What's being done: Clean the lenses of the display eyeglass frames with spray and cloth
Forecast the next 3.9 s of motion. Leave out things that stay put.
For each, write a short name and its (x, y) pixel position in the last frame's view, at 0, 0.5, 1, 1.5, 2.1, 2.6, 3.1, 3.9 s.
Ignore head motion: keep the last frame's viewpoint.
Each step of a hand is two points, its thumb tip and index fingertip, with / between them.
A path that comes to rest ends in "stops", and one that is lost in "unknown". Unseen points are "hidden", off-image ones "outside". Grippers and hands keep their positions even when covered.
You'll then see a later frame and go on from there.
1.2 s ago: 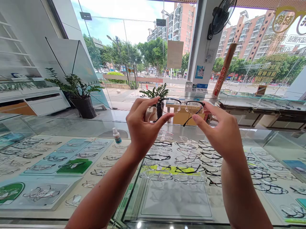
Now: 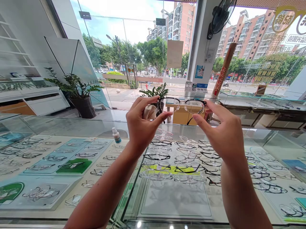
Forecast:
black half-rim eyeglasses: (182, 106) (182, 105) (182, 105) (182, 105) (183, 105) (183, 106) (183, 105) (173, 100)
left hand: (173, 112)/(162, 98) (172, 112)/(162, 98) (172, 112)/(162, 99) (172, 112)/(162, 98) (173, 112)/(162, 98) (173, 113)/(161, 99) (173, 112)/(162, 99) (167, 107)/(150, 89)
right hand: (194, 114)/(201, 100) (193, 114)/(202, 101) (194, 115)/(202, 100) (194, 115)/(202, 100) (194, 116)/(202, 101) (194, 115)/(203, 100) (195, 115)/(203, 99) (189, 113)/(198, 89)

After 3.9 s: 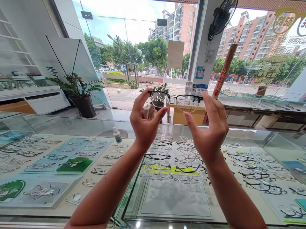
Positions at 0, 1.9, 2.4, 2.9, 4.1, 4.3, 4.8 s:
black half-rim eyeglasses: (174, 101) (180, 106) (179, 105) (180, 107) (164, 171) (170, 153) (237, 144)
beige cleaning cloth: (149, 112) hidden (150, 113) (152, 113) (174, 138) (171, 138) (162, 140)
right hand: (190, 114)/(199, 90) (212, 106)/(205, 101) (208, 104)/(201, 102) (204, 107)/(198, 107) (176, 151)/(175, 157) (183, 146)/(183, 151) (237, 143)/(235, 143)

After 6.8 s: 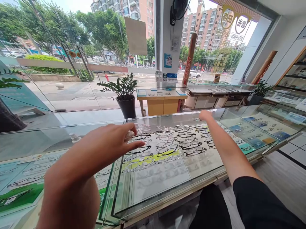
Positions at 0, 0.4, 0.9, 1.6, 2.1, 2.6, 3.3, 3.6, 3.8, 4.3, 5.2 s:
thin dark-rimmed eyeglasses: hidden (173, 102) (150, 113) (151, 110) (152, 110) (157, 111) (159, 106) (161, 106) (163, 102) (176, 93) (179, 92)
beige cleaning cloth: hidden hidden (114, 110) (133, 104) (132, 104) (127, 104) (138, 113) (142, 114) (144, 114) (137, 104) (157, 136)
left hand: (143, 142)/(134, 138) (146, 113)/(140, 120) (151, 111)/(147, 112) (153, 110)/(148, 108) (150, 110)/(147, 109) (134, 105)/(137, 104) (146, 114)/(150, 107) (153, 119)/(157, 114) (152, 117)/(153, 113) (144, 111)/(146, 102) (153, 129)/(152, 125)
right hand: (197, 117)/(200, 116) (178, 100)/(173, 103) (157, 116)/(143, 115) (152, 110)/(153, 110) (154, 109)/(154, 110) (159, 111)/(161, 114) (164, 104)/(166, 105) (165, 102)/(165, 104) (167, 99)/(168, 101) (177, 92)/(175, 95) (178, 90)/(174, 92)

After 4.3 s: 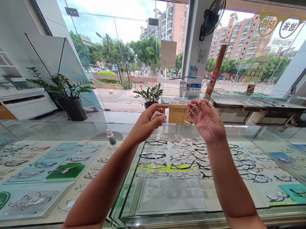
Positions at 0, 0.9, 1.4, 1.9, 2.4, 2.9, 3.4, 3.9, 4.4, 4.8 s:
thin dark-rimmed eyeglasses: (198, 103) (202, 102) (200, 103) (200, 102) (201, 108) (183, 132) (169, 144) (169, 142) (174, 140) (178, 141)
beige cleaning cloth: (155, 116) (172, 150) (155, 155) (151, 158) stops
small spray bottle: (111, 137) (111, 137) (111, 137) (113, 135) (115, 133) (145, 146) (153, 149) (153, 150) (158, 151) (141, 144)
left hand: (164, 118)/(168, 109) (171, 137)/(171, 132) (158, 146)/(158, 146) (121, 131)/(107, 124) (123, 132)/(119, 133) (144, 126)/(151, 143) (160, 136)/(159, 146) (160, 136)/(159, 145) (167, 143)/(163, 148) unknown
right hand: (200, 102)/(198, 105) (202, 100)/(197, 102) (202, 101)/(199, 104) (202, 104)/(198, 105) (203, 103)/(200, 108) (180, 131)/(182, 132) (167, 145)/(169, 147) (167, 145)/(169, 147) (173, 139)/(174, 141) (178, 136)/(178, 138)

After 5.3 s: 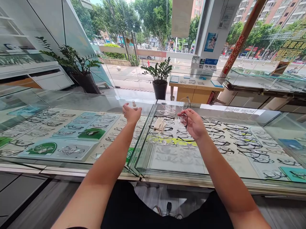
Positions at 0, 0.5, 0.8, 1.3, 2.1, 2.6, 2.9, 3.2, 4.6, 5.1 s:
beige cleaning cloth: (159, 125) (162, 125) (162, 124) (159, 123) (156, 119) (164, 116) (173, 118) (178, 115) (178, 121) (179, 122)
left hand: (140, 108)/(130, 103) (164, 121)/(162, 120) (164, 122)/(161, 120) (156, 120)/(157, 117) (158, 116)/(154, 116) (166, 114)/(161, 115) (175, 116)/(169, 118) (178, 116)/(173, 118) (180, 121)/(180, 126) (182, 124)/(182, 123)

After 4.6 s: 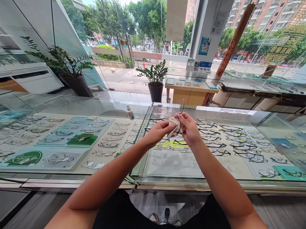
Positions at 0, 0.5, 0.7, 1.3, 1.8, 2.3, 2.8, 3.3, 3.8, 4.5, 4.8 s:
left hand: (176, 124)/(176, 130) (179, 128)/(178, 127) (178, 127)/(175, 129) (173, 119)/(173, 128) (178, 127)/(177, 129) (179, 126)/(175, 126) (176, 127)/(174, 130) (171, 118)/(170, 127) (176, 123)/(172, 127) (173, 119)/(171, 126) (168, 115)/(171, 123)
right hand: (180, 115)/(179, 117) (179, 115)/(178, 117) (178, 115)/(178, 117) (175, 119)/(177, 120) (179, 116)/(179, 118) (176, 117)/(177, 121) (178, 116)/(179, 119) (174, 119)/(176, 121) (174, 118)/(175, 121) (174, 119)/(174, 120) (182, 113)/(182, 116)

